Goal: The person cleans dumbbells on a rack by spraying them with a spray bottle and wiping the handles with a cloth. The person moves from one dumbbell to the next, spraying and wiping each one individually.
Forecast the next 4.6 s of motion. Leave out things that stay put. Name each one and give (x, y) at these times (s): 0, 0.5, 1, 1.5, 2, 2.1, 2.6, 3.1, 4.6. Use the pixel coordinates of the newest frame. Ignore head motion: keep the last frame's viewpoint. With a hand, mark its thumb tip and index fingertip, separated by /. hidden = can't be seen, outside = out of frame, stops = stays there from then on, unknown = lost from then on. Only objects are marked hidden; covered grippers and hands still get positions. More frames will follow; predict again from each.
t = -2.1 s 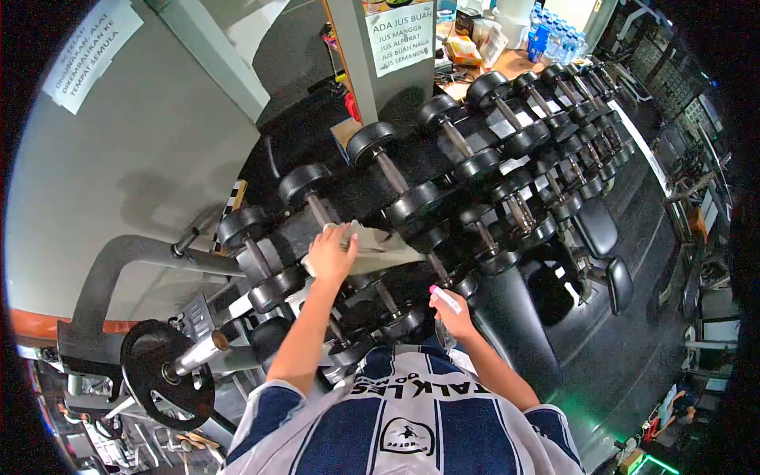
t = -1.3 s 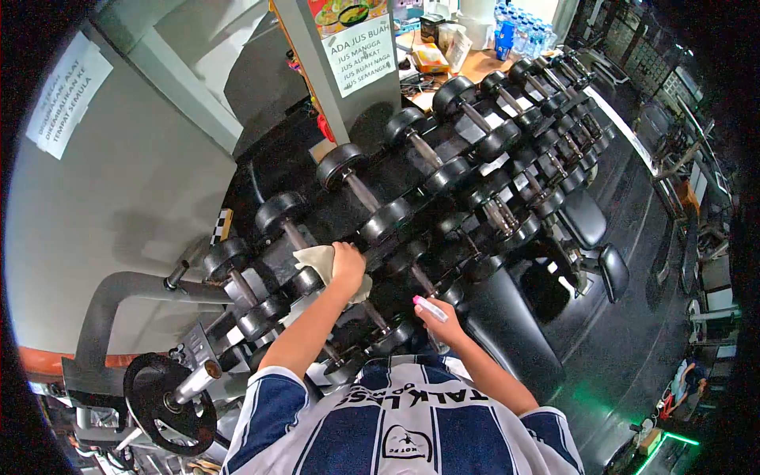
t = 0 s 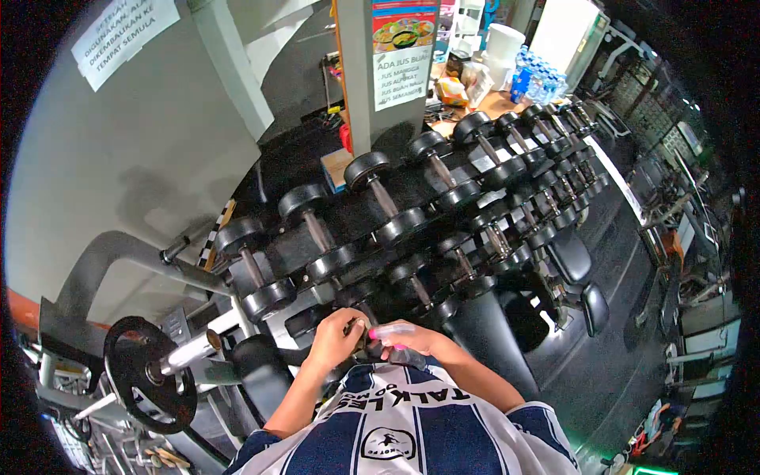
beige cleaning cloth: (362, 328) (374, 346) (346, 326) (420, 355) (490, 327) (492, 320) (448, 355) (415, 308) (362, 162)
clear spray bottle with pink nozzle: (393, 340) (410, 356) (389, 392) (492, 377) (510, 378) (522, 365) (531, 339) (503, 269) (483, 285)
left hand: (362, 319)/(362, 315) (362, 346)/(356, 335) (347, 337)/(348, 327) (410, 351)/(396, 328) (527, 314)/(520, 302) (525, 313)/(519, 303) (471, 341)/(466, 341) (442, 297)/(432, 282) (378, 151)/(388, 149)
right hand: (382, 341)/(367, 336) (399, 351)/(397, 348) (387, 396)/(368, 383) (484, 383)/(471, 375) (501, 388)/(488, 382) (511, 371)/(503, 366) (521, 328)/(516, 333) (495, 249)/(485, 260) (469, 272)/(469, 279)

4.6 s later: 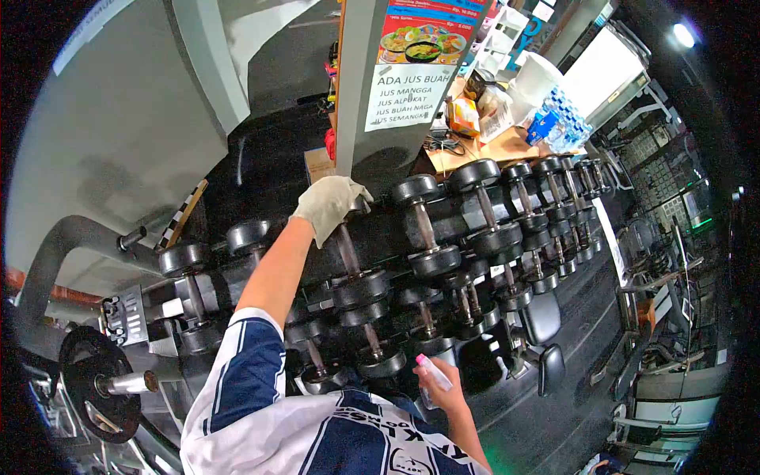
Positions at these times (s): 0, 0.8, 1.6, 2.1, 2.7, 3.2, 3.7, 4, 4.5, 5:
beige cleaning cloth: (329, 204) (310, 194) (348, 196) (344, 196) (326, 272) (364, 380) (356, 425) (341, 402) (380, 287) (352, 274)
clear spray bottle with pink nozzle: (431, 381) (433, 377) (436, 390) (439, 403) (455, 411) (477, 430) (461, 422) (457, 415) (441, 407) (426, 410)
left hand: (351, 196)/(365, 193) (324, 185)/(319, 181) (357, 208)/(364, 208) (364, 201)/(364, 199) (336, 237)/(345, 238) (383, 348)/(391, 336) (388, 405)/(380, 394) (346, 364)/(342, 350) (386, 270)/(385, 264) (388, 287)/(387, 278)
right hand: (419, 366)/(419, 367) (422, 362)/(420, 363) (424, 374)/(424, 379) (430, 387)/(432, 390) (444, 401)/(443, 401) (475, 419)/(468, 413) (452, 418)/(447, 418) (447, 406)/(442, 406) (431, 395)/(429, 399) (420, 397)/(417, 403)

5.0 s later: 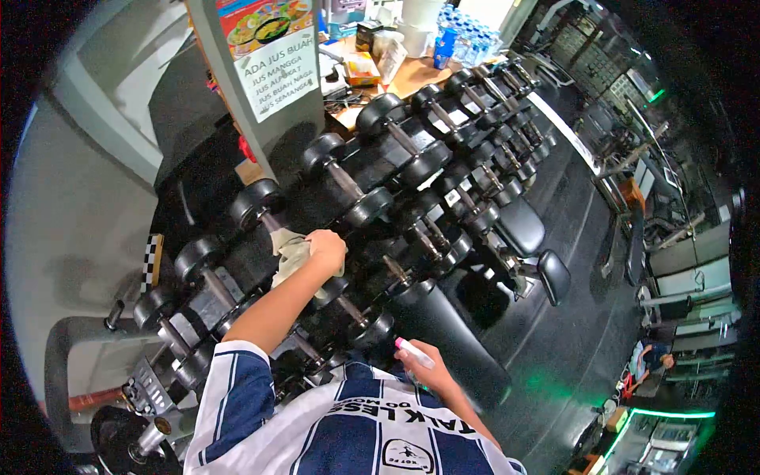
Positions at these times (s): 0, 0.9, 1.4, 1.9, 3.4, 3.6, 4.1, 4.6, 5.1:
beige cleaning cloth: (294, 255) (308, 286) (278, 278) (283, 253) (396, 415) (418, 408) stops
clear spray bottle with pink nozzle: (413, 361) (413, 372) (411, 374) (415, 376) (468, 390) (474, 389) (460, 400) (454, 405) (484, 383)
left hand: (332, 253)/(330, 245) (289, 279)/(301, 271) (225, 262)/(243, 244) (291, 230)/(288, 226) (370, 397)/(384, 392) (388, 388)/(410, 384) (445, 394)/(436, 390) (434, 404)/(429, 390) (402, 411)/(395, 398)
right hand: (399, 350)/(402, 357) (398, 365)/(397, 366) (393, 366)/(397, 370) (399, 365)/(404, 369) (458, 393)/(456, 390) (464, 389)/(461, 387) (452, 405)/(441, 396) (448, 412)/(440, 408) (473, 379)/(464, 377)

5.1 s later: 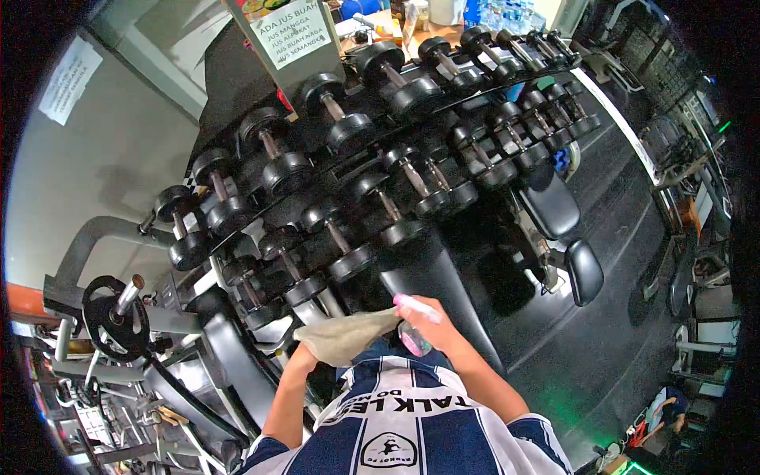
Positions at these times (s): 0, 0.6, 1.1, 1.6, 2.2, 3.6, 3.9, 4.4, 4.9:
beige cleaning cloth: (344, 336) (326, 327) (286, 309) (276, 287) (262, 270) (319, 205) (333, 200) (320, 212) (310, 213)
clear spray bottle with pink nozzle: (416, 323) (389, 314) (394, 289) (355, 254) (347, 244) (368, 305) (369, 299) (371, 285) (376, 293)
left hand: (332, 333)/(334, 320) (366, 325)/(365, 301) (309, 304)/(299, 278) (295, 270)/(294, 252) (286, 263)/(287, 245) (327, 204)/(328, 190) (334, 209)/(337, 202) (325, 215)/(326, 212) (308, 199)/(308, 197)
right hand: (399, 309)/(395, 307) (369, 305)/(366, 304) (380, 265)/(377, 269) (338, 234)/(342, 243) (334, 224)/(339, 236) (357, 299)/(363, 303) (358, 294)/(363, 299) (361, 280)/(363, 282) (366, 288)/(370, 290)

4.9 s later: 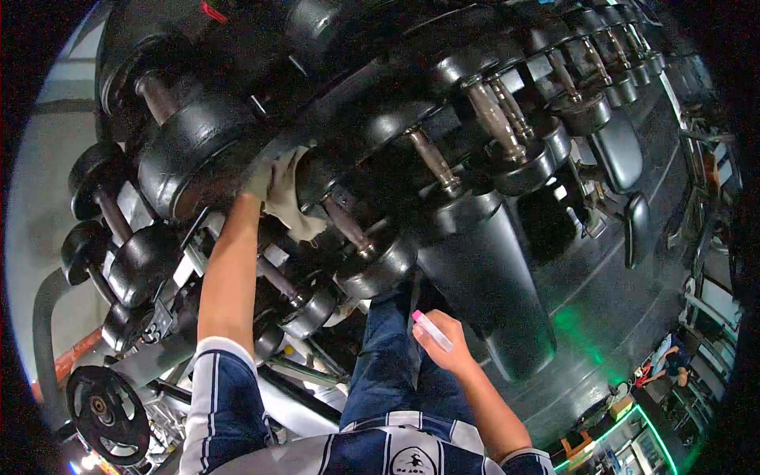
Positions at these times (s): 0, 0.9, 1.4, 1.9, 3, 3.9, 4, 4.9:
beige cleaning cloth: (285, 190) (308, 175) (288, 186) (315, 250) (298, 341) (322, 338) (313, 332) (373, 365)
clear spray bottle with pink nozzle: (432, 332) (438, 335) (449, 344) (454, 345) (471, 350) (459, 335) (458, 334) (422, 345)
left hand: (276, 166)/(274, 162) (305, 162)/(303, 156) (300, 192)/(298, 185) (350, 245)/(334, 230) (316, 327)/(288, 302) (346, 329)/(309, 309) (339, 332)/(303, 310) (407, 362)/(392, 339)
right hand: (415, 327)/(420, 326) (420, 330)/(423, 330) (433, 337)/(437, 337) (437, 342)/(442, 340) (455, 348)/(457, 345) (443, 329)/(445, 328) (443, 324)/(445, 325) (406, 345)/(409, 339)

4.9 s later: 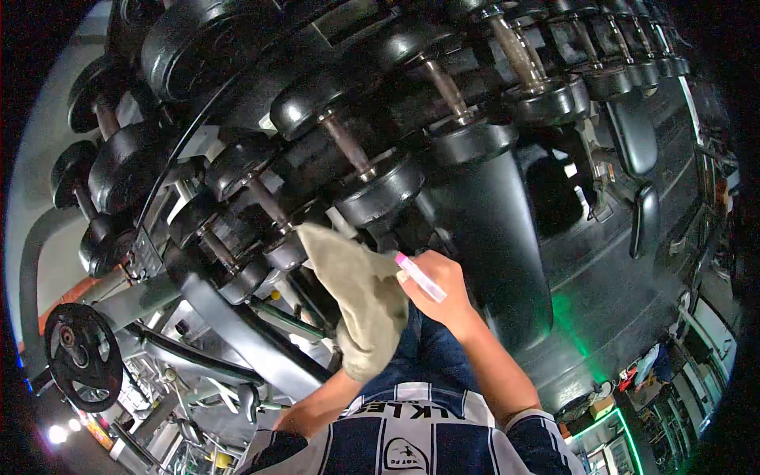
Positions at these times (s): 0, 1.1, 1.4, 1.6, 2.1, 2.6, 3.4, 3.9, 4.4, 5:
beige cleaning cloth: (362, 299) (385, 180) (385, 179) (381, 178) (414, 179) (375, 202) (392, 239) (412, 273) (416, 214) (412, 205)
clear spray bottle with pink nozzle: (420, 280) (473, 288) (477, 288) (477, 289) (479, 293) (467, 298) (453, 313) (442, 327) (423, 332) (419, 336)
left hand: (401, 301)/(387, 271) (405, 200)/(428, 180) (409, 195)/(424, 179) (413, 190)/(420, 179) (407, 190)/(417, 177) (351, 228)/(342, 215) (356, 231)/(379, 216) (374, 249)/(402, 240) (353, 203)/(395, 181) (346, 201)/(383, 184)
right hand: (403, 277)/(406, 272) (459, 278)/(462, 275) (465, 279)/(467, 275) (465, 282)/(468, 278) (465, 285)/(468, 281) (453, 292)/(456, 288) (440, 308)/(444, 304) (431, 322)/(434, 318) (412, 329)/(416, 324) (406, 332)/(411, 327)

